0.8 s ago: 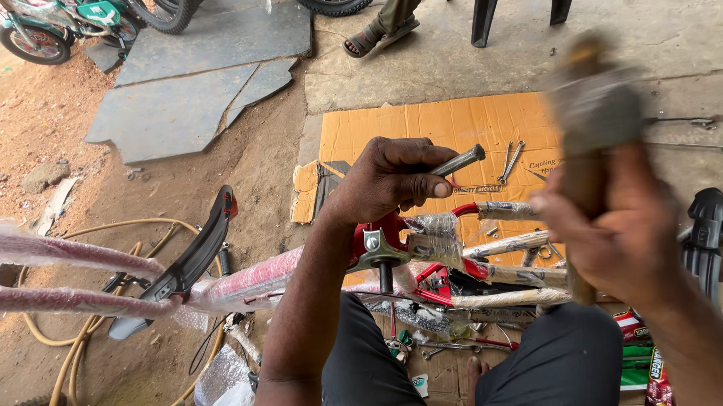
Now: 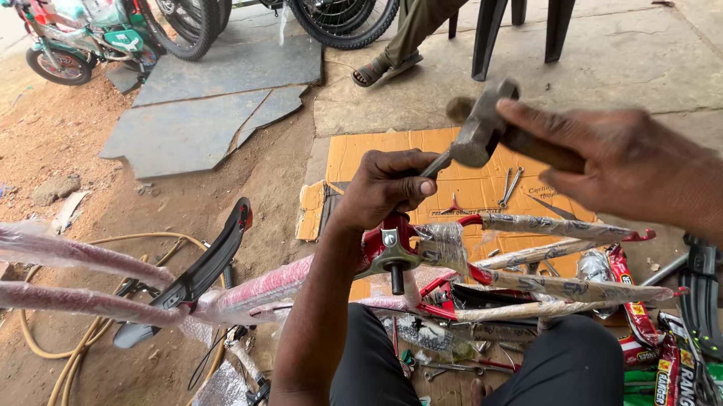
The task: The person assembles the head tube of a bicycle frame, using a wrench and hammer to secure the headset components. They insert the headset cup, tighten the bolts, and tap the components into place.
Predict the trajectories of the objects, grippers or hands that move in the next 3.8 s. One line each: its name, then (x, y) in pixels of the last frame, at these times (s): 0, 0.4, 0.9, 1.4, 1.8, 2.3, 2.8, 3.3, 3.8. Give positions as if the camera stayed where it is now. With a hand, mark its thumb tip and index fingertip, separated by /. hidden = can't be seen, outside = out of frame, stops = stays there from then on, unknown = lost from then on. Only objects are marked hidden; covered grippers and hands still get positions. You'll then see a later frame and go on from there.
hammer with wooden handle: (514, 133) (501, 111) (599, 33) (477, 83) hidden hidden hidden (433, 76) (450, 113)
steel punch: (436, 166) (419, 162) (415, 168) (406, 161) (416, 163) (384, 164) (396, 165) (399, 167) (363, 157)
left hand: (435, 182)/(445, 160) (416, 183)/(430, 163) (415, 187)/(427, 165) (403, 175)/(414, 149) (415, 181)/(427, 157) (389, 182)/(398, 158) (404, 183)/(413, 160) (405, 191)/(414, 171) (372, 176)/(374, 153)
right hand: (533, 175)/(502, 97) (543, 154)/(507, 80) (528, 155)/(482, 84) (505, 132)/(491, 34) (510, 140)/(479, 58) (504, 128)/(446, 67) (492, 133)/(429, 79) (505, 137)/(431, 97) (507, 155)/(462, 98)

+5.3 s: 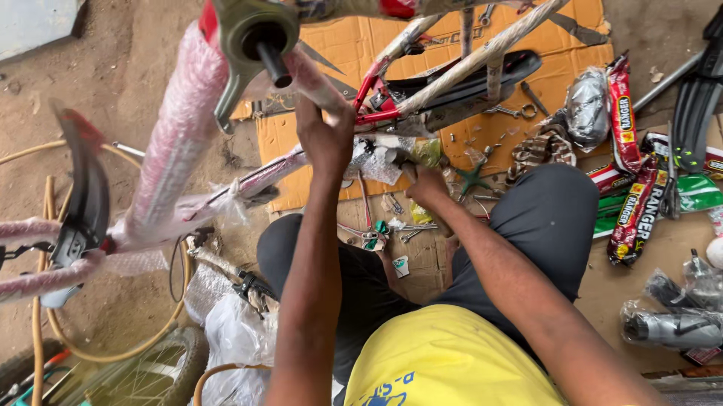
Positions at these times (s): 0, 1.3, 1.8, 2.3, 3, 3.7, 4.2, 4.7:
hammer with wooden handle: (427, 197) hidden hidden (383, 233) stops
clear plastic bag of metal parts: hidden (275, 287) (295, 274) (286, 269) (275, 239) (394, 214) (392, 204) (393, 191)
left hand: (353, 109)/(334, 107) (380, 170)/(373, 153) (298, 298)/(269, 292) (280, 284)/(275, 290) (242, 220)/(253, 235) (392, 176)/(395, 174) (404, 175)/(402, 168) (397, 177)/(389, 167)
right hand: (405, 192)/(417, 175) (427, 159)/(422, 154) (383, 166)/(383, 161) (370, 162)/(370, 157) (329, 239)/(345, 176) (408, 171)/(401, 178) (416, 159)/(409, 176) (404, 180)/(414, 196)

